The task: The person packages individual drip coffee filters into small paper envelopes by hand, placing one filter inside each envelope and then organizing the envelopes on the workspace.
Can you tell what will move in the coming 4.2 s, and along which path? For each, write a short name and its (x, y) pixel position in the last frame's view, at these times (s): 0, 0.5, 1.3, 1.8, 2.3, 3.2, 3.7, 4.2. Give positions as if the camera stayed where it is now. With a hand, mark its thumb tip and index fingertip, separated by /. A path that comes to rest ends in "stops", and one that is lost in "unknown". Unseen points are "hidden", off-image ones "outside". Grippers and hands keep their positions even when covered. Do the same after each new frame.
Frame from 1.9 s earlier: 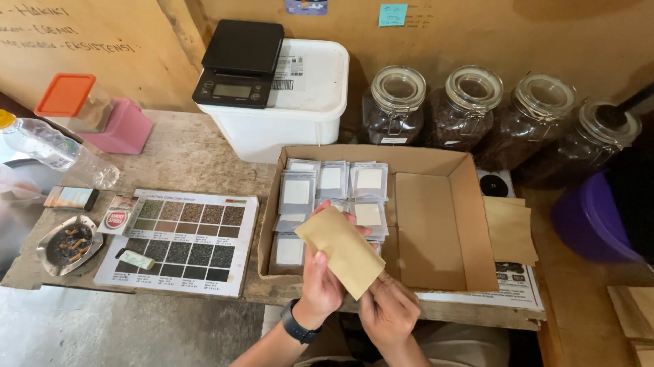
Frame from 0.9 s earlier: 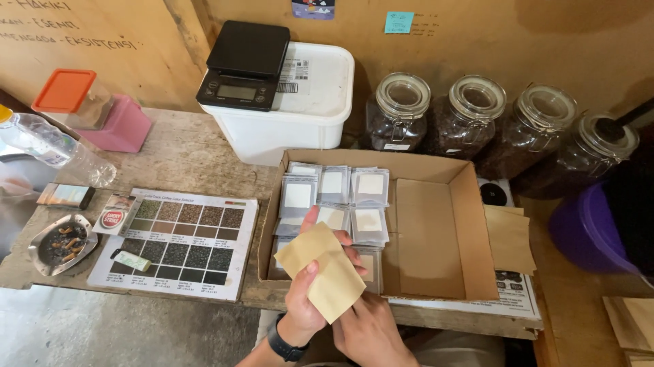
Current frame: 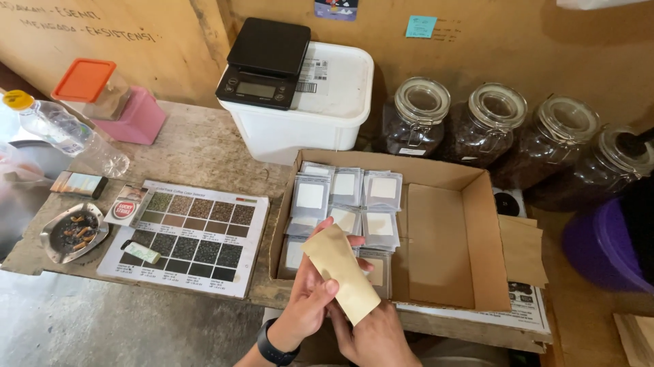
kraft paper envelope: (341, 273) (326, 260) (300, 233) (304, 228) (298, 228) (300, 245) (302, 252) (312, 261)
white drip coffee filter: (382, 189) (382, 189) (380, 188) (397, 176) (383, 234) (359, 266) (362, 272) (368, 271)
left hand: (334, 282)/(332, 221) (322, 266)/(313, 214) (273, 226)/(286, 203) (279, 222)/(291, 196) (273, 226)/(279, 198) (290, 265)/(273, 203) (301, 276)/(277, 211) (318, 292)/(295, 223)
right hand: (332, 309)/(338, 280) (331, 311)/(330, 298) (380, 211)/(379, 194) (413, 178)/(412, 175) (395, 234)/(391, 205) (363, 269)/(365, 249) (365, 271)/(370, 254) (359, 278)/(354, 262)

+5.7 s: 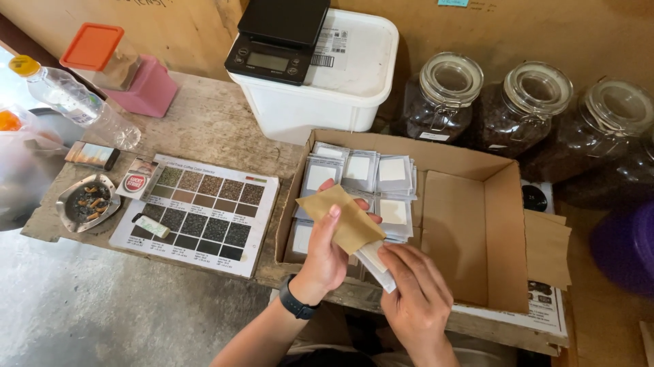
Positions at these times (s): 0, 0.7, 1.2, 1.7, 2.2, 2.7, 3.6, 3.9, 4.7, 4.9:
kraft paper envelope: (341, 218) (344, 217) (346, 218) (347, 221) (347, 225) (345, 226) (348, 227) (352, 230) (351, 233) (380, 236)
white drip coffee filter: (376, 263) (375, 263) (387, 260) (377, 269) (373, 267) (361, 262) hidden hidden hidden hidden
left hand: (336, 206)/(336, 183) (340, 201)/(334, 183) (347, 205)/(339, 187) (347, 210)/(342, 188) (339, 207)/(343, 194) (328, 200)/(341, 192) (336, 201)/(344, 195) (347, 207)/(353, 195) (339, 204)/(359, 202) (347, 209)/(374, 205)
right hand: (405, 262)/(381, 252) (387, 260)/(379, 251) (394, 256)/(388, 248) (392, 257)/(378, 251) (389, 262)/(381, 254) (375, 267)/(372, 258) (375, 259)/(366, 254) (368, 270)/(363, 254) (378, 260)/(369, 263) (408, 262)/(402, 249)

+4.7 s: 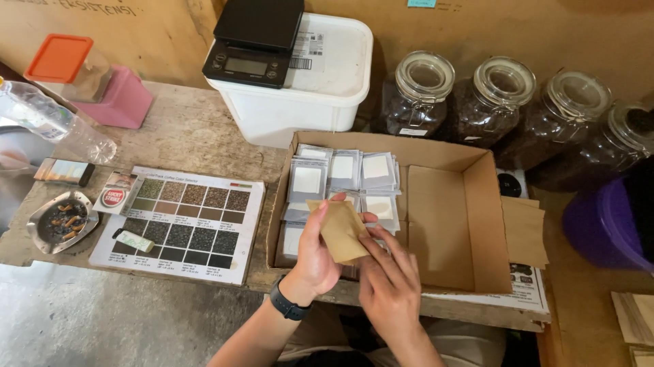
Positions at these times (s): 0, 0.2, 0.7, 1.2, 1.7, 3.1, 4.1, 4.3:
kraft paper envelope: (340, 230) (368, 231) (399, 236) (394, 254) (381, 260) (383, 254) (401, 258) (392, 248)
left hand: (327, 203)/(346, 200) (335, 207)/(360, 202) (380, 248)/(378, 240) (391, 262)/(390, 251) (396, 266)/(394, 260) (394, 255)/(393, 255) (403, 266)/(407, 255) (392, 255)/(387, 256)
right hand: (369, 255)/(360, 259) (397, 254)/(391, 242) (428, 250)/(430, 279) (411, 262)/(409, 251) (408, 269)/(400, 263) (400, 262)/(399, 258) (423, 259)/(415, 256) (400, 268)/(395, 257)

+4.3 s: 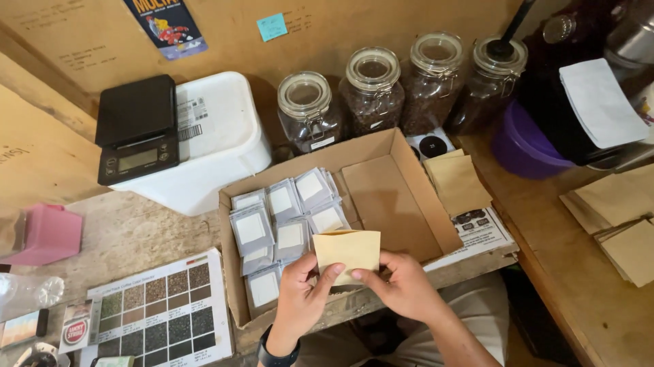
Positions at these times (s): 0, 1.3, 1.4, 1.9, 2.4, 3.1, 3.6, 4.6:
kraft paper envelope: (347, 255) (653, 263) outside (647, 253) stops
kraft paper envelope: (459, 183) (459, 183) (459, 183) (459, 183) (459, 183) (459, 183) (457, 179) (486, 207)
left hand: (340, 265)/(339, 268) (338, 273)/(336, 266) (347, 270)/(347, 263) (323, 270)/(321, 263) (314, 270)/(312, 263) (366, 264)/(362, 260) stops
right hand: (355, 272)/(350, 262) outside outside outside outside outside (487, 223)/(471, 196) (536, 217)/(539, 208)

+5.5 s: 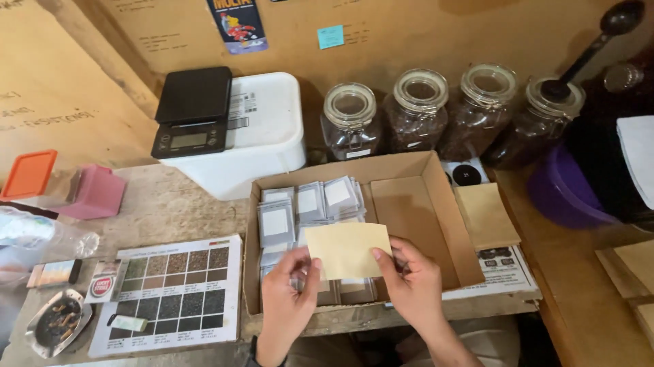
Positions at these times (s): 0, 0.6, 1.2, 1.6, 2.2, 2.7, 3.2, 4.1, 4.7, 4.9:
kraft paper envelope: (348, 251) (327, 261) (338, 270) (333, 262) (325, 252) (322, 261) (321, 267) (321, 269) (324, 276) (328, 275)
left hand: (318, 263)/(318, 260) (333, 271)/(326, 279) (338, 278)/(335, 286) (338, 278)/(337, 294) (327, 284)/(327, 295) (283, 250)/(311, 233) (300, 255)/(292, 230) (294, 261)/(290, 231) (298, 263)/(298, 230) (307, 255)/(304, 230)
right hand: (377, 253)/(377, 240) (338, 289)/(330, 266) (348, 285)/(344, 280) (354, 287)/(349, 274) (338, 302)/(325, 267) (338, 291)/(320, 279) (336, 297)/(341, 287) (327, 310)/(326, 295) (328, 321)/(324, 308) (326, 322)/(323, 288)

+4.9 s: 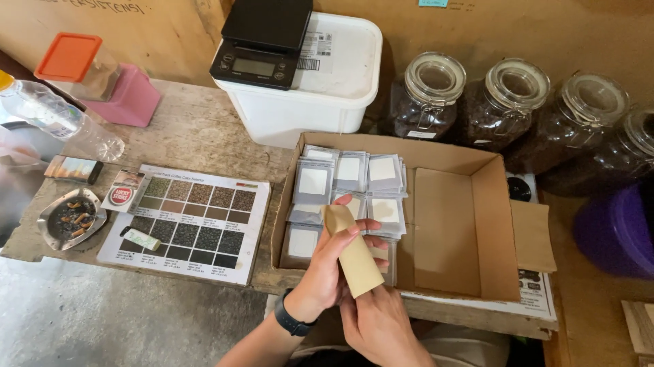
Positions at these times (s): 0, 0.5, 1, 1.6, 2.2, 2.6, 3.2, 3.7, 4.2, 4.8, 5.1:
kraft paper envelope: (353, 251) (309, 227) (311, 225) (305, 221) (303, 223) (306, 231) (315, 244) (359, 216) (338, 225) stops
white drip coffee filter: (385, 212) (385, 212) (383, 211) (407, 227) (362, 259) (365, 265) (372, 272) (418, 260) (370, 267) stops
left hand: (357, 228)/(353, 201) (298, 205)/(298, 190) (291, 200)/(304, 191) (283, 198)/(294, 188) (286, 206)/(291, 186) (294, 223)/(289, 185) (319, 253)/(301, 201) (358, 237)/(318, 176) (325, 211)/(327, 184) stops
right hand: (347, 297)/(353, 263) (381, 266)/(369, 251) (384, 230)/(386, 229) (429, 214)/(422, 205) (376, 263)/(367, 246) (374, 270)/(368, 257) (373, 268)/(376, 247) (402, 260)/(415, 246) (388, 269)/(378, 258) (381, 271)/(380, 254) (380, 269)/(378, 251)

